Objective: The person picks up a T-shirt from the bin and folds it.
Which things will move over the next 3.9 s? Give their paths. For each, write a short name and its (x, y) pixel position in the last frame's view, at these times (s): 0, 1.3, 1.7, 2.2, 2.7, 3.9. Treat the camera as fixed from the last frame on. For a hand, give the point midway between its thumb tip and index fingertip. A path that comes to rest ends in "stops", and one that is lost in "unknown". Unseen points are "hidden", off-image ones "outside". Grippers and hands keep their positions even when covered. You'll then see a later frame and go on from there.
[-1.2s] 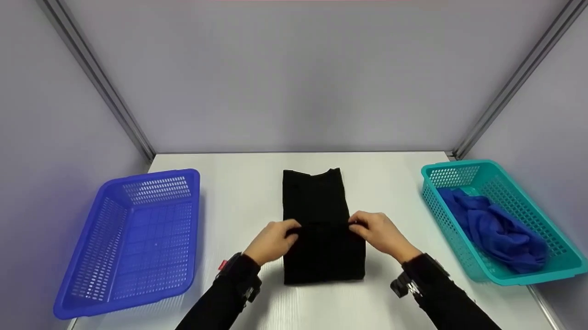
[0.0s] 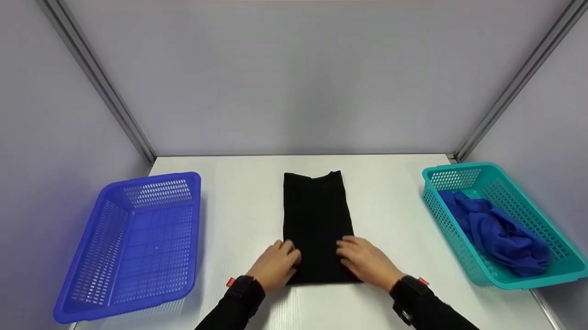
black T-shirt: (318, 228) (319, 219) (322, 236) (323, 260) stops
left hand: (294, 265) (285, 253) (281, 240) (284, 231) (288, 226) (283, 272)
right hand: (339, 256) (364, 245) (363, 232) (357, 229) (357, 230) (358, 265)

